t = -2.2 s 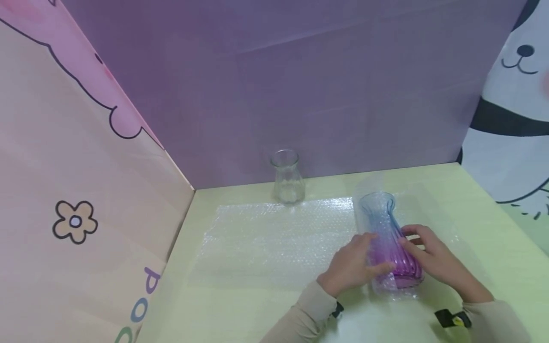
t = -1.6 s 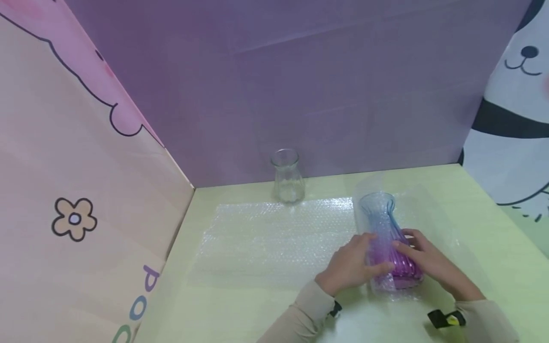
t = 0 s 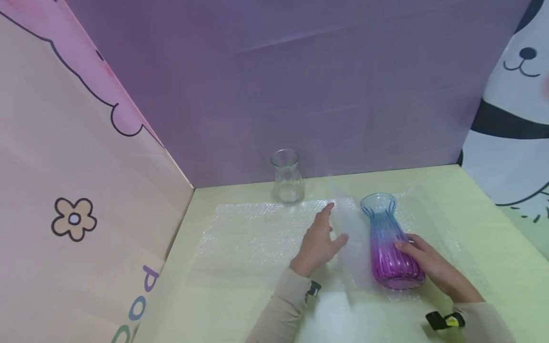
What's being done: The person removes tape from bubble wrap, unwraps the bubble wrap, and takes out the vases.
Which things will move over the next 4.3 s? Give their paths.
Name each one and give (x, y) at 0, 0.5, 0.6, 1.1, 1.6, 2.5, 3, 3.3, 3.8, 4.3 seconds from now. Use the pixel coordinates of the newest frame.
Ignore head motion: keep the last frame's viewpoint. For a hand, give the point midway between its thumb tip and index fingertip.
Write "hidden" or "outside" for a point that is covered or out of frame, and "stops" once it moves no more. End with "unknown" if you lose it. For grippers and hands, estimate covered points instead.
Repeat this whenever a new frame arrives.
left hand: (341, 218) (335, 220) (335, 222) (329, 230) (327, 234) (336, 241) unknown

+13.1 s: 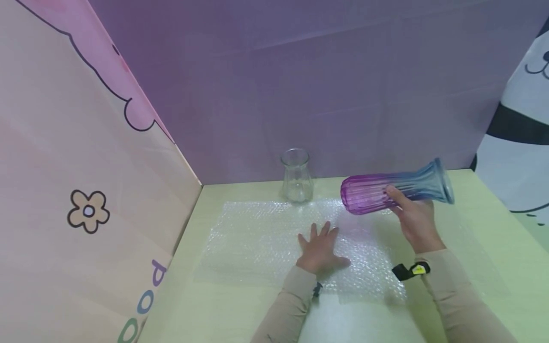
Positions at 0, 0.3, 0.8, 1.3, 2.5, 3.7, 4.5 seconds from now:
blue and purple glass vase: hidden (394, 188) (397, 187) (394, 182) (390, 176) (380, 168) (374, 167)

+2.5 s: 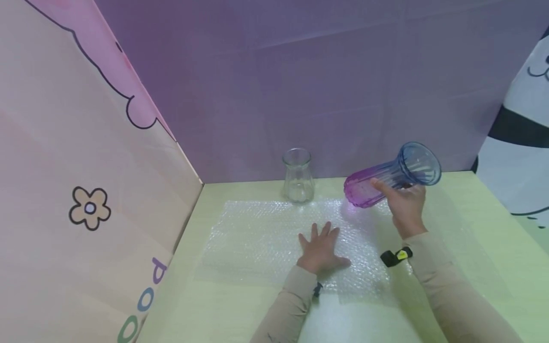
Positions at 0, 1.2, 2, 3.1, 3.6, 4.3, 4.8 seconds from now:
blue and purple glass vase: (392, 177) (382, 169) (376, 168) (368, 170) (363, 169) (356, 169) (351, 169)
right hand: (385, 173) (379, 165) (372, 166) (367, 168) (364, 167) (360, 167) (355, 165)

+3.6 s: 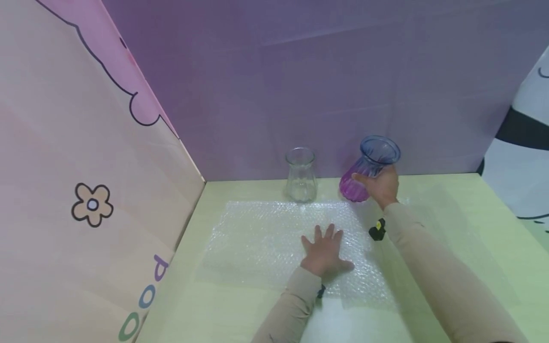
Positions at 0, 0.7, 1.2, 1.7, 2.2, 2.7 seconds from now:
blue and purple glass vase: (367, 170) (360, 170) stops
right hand: (368, 168) (364, 167) (359, 166) (360, 167) (360, 167) (365, 185)

